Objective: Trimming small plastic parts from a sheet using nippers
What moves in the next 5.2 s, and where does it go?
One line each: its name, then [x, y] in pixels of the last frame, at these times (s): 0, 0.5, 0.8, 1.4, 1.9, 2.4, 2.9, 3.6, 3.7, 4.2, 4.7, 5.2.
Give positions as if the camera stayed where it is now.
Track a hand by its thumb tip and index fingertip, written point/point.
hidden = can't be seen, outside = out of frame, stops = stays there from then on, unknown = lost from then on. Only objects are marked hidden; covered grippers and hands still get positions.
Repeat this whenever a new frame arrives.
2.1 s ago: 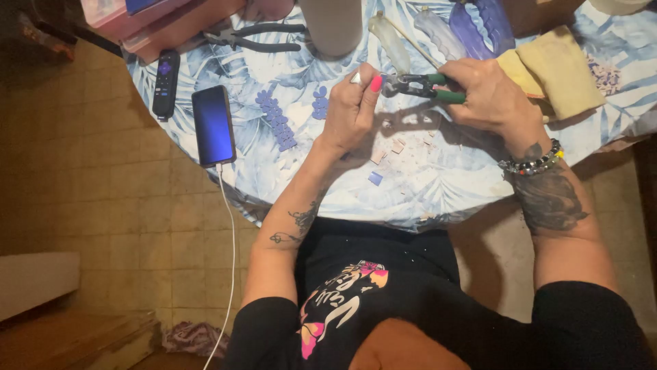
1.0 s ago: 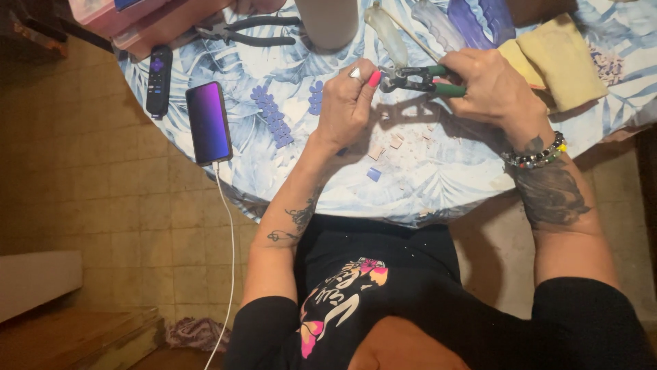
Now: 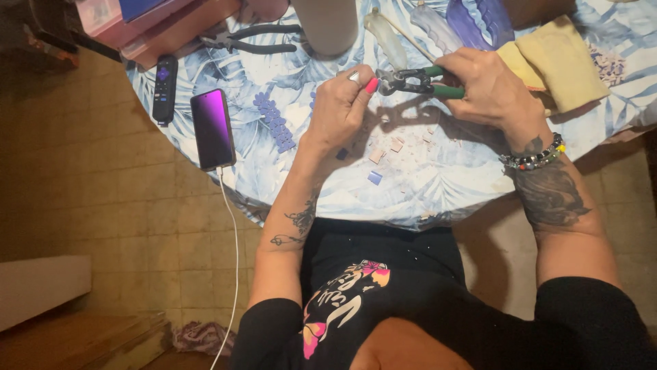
small blue petal-shaped piece: [381, 81] [379, 83] [377, 81] [374, 75] [365, 75] stops
left hand: [371, 82]/[361, 97] [370, 82]/[359, 100] [369, 80]/[359, 98] [365, 75]/[355, 101] [358, 76]/[354, 97] [358, 76]/[354, 99] [360, 78]/[357, 100] [359, 79]/[356, 102] [359, 80]/[355, 102] [360, 81]/[356, 102] [359, 81]/[357, 103] [359, 75]/[350, 105]
right hand: [450, 93]/[438, 69] [439, 87]/[443, 78] [436, 85]/[448, 83] [444, 91]/[436, 77] [430, 92]/[424, 80] [436, 93]/[429, 84] [429, 89]/[432, 85] [437, 93]/[431, 86] [439, 98]/[431, 87] [438, 95]/[426, 83] [437, 94]/[429, 83] [439, 94]/[426, 77]

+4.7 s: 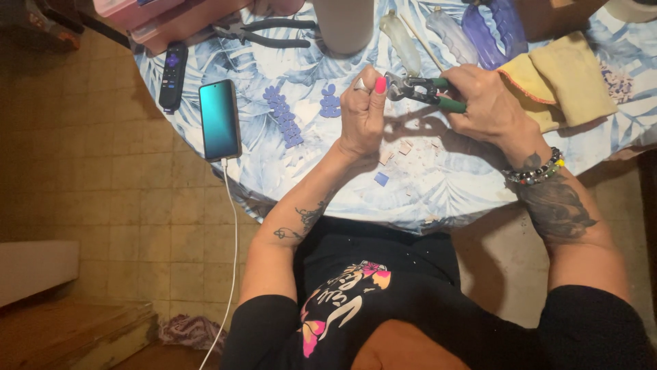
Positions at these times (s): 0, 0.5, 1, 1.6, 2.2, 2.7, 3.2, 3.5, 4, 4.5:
green-handled nippers: [427, 90] [429, 88] [429, 91] [430, 90] [431, 88] [471, 77] [470, 83] [463, 86] [457, 92] [453, 94]
small blue petal-shaped piece: [388, 80] [388, 79] [395, 81] [395, 82] [392, 81] [422, 98] [425, 104] [426, 106] stops
left hand: [379, 81]/[375, 103] [380, 75]/[368, 104] [387, 79]/[377, 99] [387, 79]/[376, 102] [385, 78]/[368, 103] [419, 99]/[408, 118] [422, 105]/[413, 119] [419, 102]/[412, 119] [425, 99]/[416, 115] [429, 102]/[427, 118]
right hand: [450, 100]/[444, 88] [453, 100]/[441, 83] [450, 97]/[448, 84] [456, 102]/[445, 82] [454, 97]/[450, 87] [432, 109]/[444, 92] [430, 109]/[445, 99] [422, 112]/[433, 93] [419, 120]/[428, 93] [417, 112]/[430, 88]

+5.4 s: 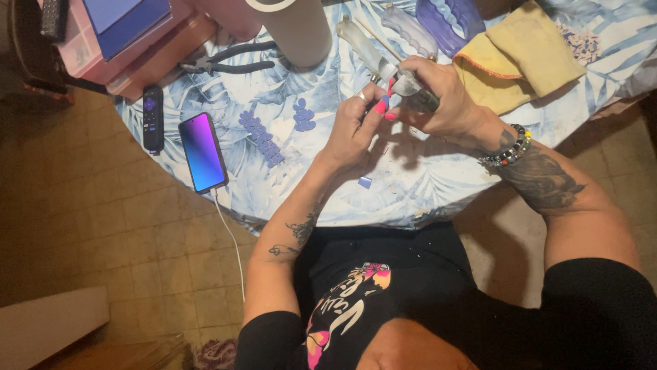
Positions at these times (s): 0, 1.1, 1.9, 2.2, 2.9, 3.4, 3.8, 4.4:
green-handled nippers: [415, 92] [386, 90] stops
small blue petal-shaped piece: [385, 101] [338, 91] [343, 92] stops
left hand: [384, 102]/[386, 114] [328, 83]/[322, 108] [334, 87]/[329, 109] [332, 87]/[325, 111] [334, 89]/[329, 109] [335, 89]/[328, 113] [335, 89]/[330, 108] [335, 89]/[324, 113]
right hand: [385, 115]/[395, 79] [403, 99]/[396, 83] [416, 99]/[405, 86] [416, 99]/[407, 88] [415, 97]/[404, 83] [419, 96]/[414, 91] [418, 97]/[404, 82] [411, 98]/[408, 90]

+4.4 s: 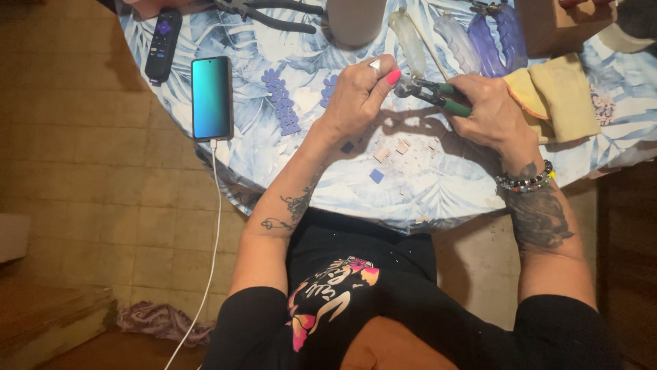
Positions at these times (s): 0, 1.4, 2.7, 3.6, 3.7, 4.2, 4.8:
green-handled nippers: [434, 94] [434, 91] [472, 96] [463, 115] [487, 103] stops
small blue petal-shaped piece: [400, 81] [398, 78] [390, 74] [390, 89] [392, 93] [397, 105] [344, 76]
left hand: [395, 72]/[371, 94] [393, 68]/[376, 90] [387, 64]/[372, 90] [391, 81]/[387, 78] [394, 83]/[389, 80] [395, 94]/[387, 87] [438, 173]/[437, 146]
right hand: [449, 107]/[448, 99] [447, 105]/[442, 87] [466, 123]/[490, 99] [459, 104]/[463, 86] [428, 107]/[432, 90] [405, 105]/[404, 93] [352, 73]/[349, 65]

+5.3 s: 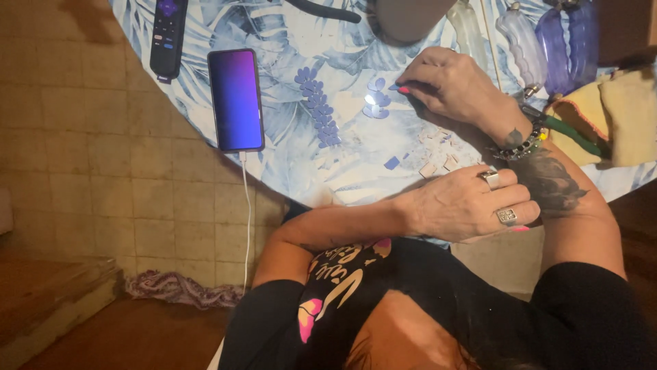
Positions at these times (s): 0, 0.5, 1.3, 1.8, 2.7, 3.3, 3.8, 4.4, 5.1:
left hand: [532, 227]/[531, 208] [516, 204]/[527, 202] [508, 199]/[522, 200] [509, 203]/[521, 200] [505, 201]/[520, 201] [499, 198]/[517, 202] [503, 200]/[519, 201] [505, 200]/[527, 203] unknown
right hand: [405, 89]/[399, 81] [399, 90]/[396, 82] [396, 89]/[394, 81] [396, 88]/[392, 81] [396, 88]/[393, 81] [395, 89]/[393, 81] [396, 88]/[393, 80] [408, 69]/[395, 64] [509, 214]/[495, 185]

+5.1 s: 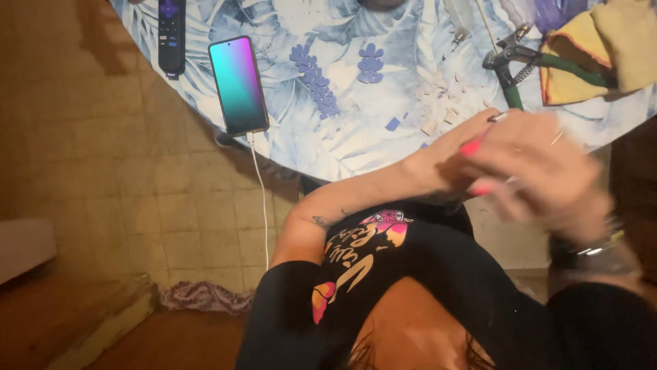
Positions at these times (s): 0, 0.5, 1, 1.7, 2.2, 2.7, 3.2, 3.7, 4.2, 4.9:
green-handled nippers: [524, 68] [524, 68] [524, 68] [524, 68] [524, 70] [539, 63] [603, 88] [567, 70] [565, 89] [532, 108]
small blue rectangular piece: [392, 124] [392, 124] [392, 124] [392, 124] [392, 124] [392, 124] [392, 124] [396, 128] [400, 129] [423, 129]
right hand: [509, 135]/[491, 112] [536, 127]/[537, 110] [428, 162]/[447, 145] [451, 153]/[468, 140] [511, 102]/[532, 94] [547, 90]/[557, 95] [643, 124]/[624, 134] [565, 102]/[578, 106] [544, 117]/[548, 96] [513, 129]/[511, 118]

